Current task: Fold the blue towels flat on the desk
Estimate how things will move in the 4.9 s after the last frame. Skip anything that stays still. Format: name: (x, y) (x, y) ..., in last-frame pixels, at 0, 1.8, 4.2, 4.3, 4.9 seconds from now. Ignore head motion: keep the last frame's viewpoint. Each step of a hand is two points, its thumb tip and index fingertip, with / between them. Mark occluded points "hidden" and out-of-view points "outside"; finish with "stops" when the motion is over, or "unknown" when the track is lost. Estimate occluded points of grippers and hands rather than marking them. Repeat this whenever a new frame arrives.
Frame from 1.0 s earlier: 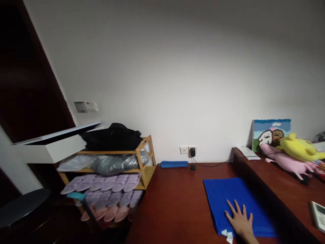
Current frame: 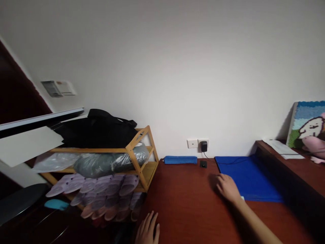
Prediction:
light blue towel: (181, 160) outside hidden hidden hidden
left hand: (157, 224)/(158, 212) outside unknown

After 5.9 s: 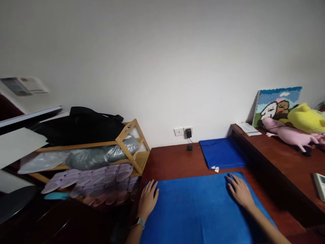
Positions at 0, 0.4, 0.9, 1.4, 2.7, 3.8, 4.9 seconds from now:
right hand: (230, 183)/(229, 176) (230, 183)/(230, 174) (188, 186)/(188, 175) (234, 179)/(234, 171) (231, 179)/(233, 171) (193, 187)/(194, 176) (226, 180)/(229, 171)

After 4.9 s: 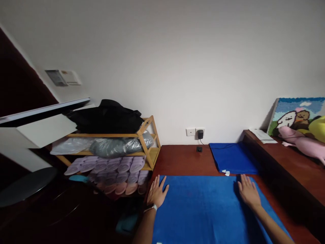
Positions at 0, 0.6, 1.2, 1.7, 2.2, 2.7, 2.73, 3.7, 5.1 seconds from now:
left hand: (167, 185)/(165, 176) (167, 185)/(165, 176) (166, 184)/(164, 175) (166, 184)/(164, 176) (166, 184)/(164, 175) (166, 184)/(164, 175) (166, 184)/(164, 175) (166, 183)/(164, 175) (166, 204)/(166, 192)
right hand: (237, 183)/(240, 176) (207, 185)/(209, 176) (248, 184)/(250, 177) (204, 183)/(205, 174) (241, 184)/(243, 177) (246, 184)/(249, 178) (245, 184)/(249, 178) (255, 193)/(260, 186) (268, 208)/(273, 200)

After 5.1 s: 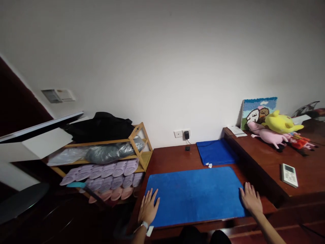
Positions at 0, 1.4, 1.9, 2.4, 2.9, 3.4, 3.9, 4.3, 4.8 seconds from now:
left hand: (157, 199)/(157, 189) (157, 198)/(156, 189) (157, 199)/(156, 189) (157, 199)/(156, 189) (157, 199)/(156, 189) (156, 199)/(156, 190) (156, 199)/(156, 190) (157, 199)/(156, 190) (173, 190)/(173, 181)
right hand: (240, 190)/(245, 183) (237, 196)/(242, 188) (193, 195)/(196, 184) (234, 189)/(239, 182) (231, 187)/(235, 180) (194, 187)/(196, 178) (233, 184)/(237, 177) stops

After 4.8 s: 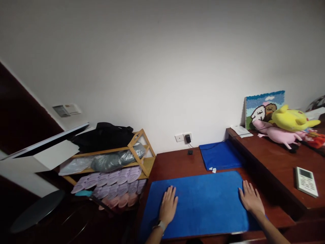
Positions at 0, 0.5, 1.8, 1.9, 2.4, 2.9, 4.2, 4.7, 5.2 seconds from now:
left hand: (176, 198)/(175, 188) (178, 188)/(175, 180) (182, 188)/(180, 179) (187, 187)/(186, 178) (157, 192)/(154, 185) (179, 203)/(177, 190) (158, 207)/(153, 197) (155, 197)/(156, 193) (159, 187)/(157, 180)
right hand: (240, 190)/(244, 183) (240, 191)/(244, 183) (231, 181)/(233, 174) (231, 181)/(234, 173) (231, 181)/(234, 173) (231, 180)/(233, 173) (234, 197)/(237, 188) (242, 198)/(247, 188) (238, 193)/(243, 185)

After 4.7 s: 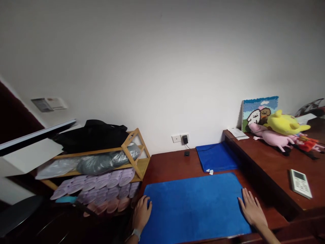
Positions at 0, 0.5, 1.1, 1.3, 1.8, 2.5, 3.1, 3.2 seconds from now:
left hand: (150, 201)/(150, 197) (154, 190)/(152, 183) stops
right hand: (240, 200)/(243, 190) (235, 195)/(240, 187) (200, 187)/(202, 178) (225, 182)/(228, 175) (230, 180)/(233, 174) (175, 189)/(178, 180) (230, 180)/(232, 173) (230, 180)/(232, 173)

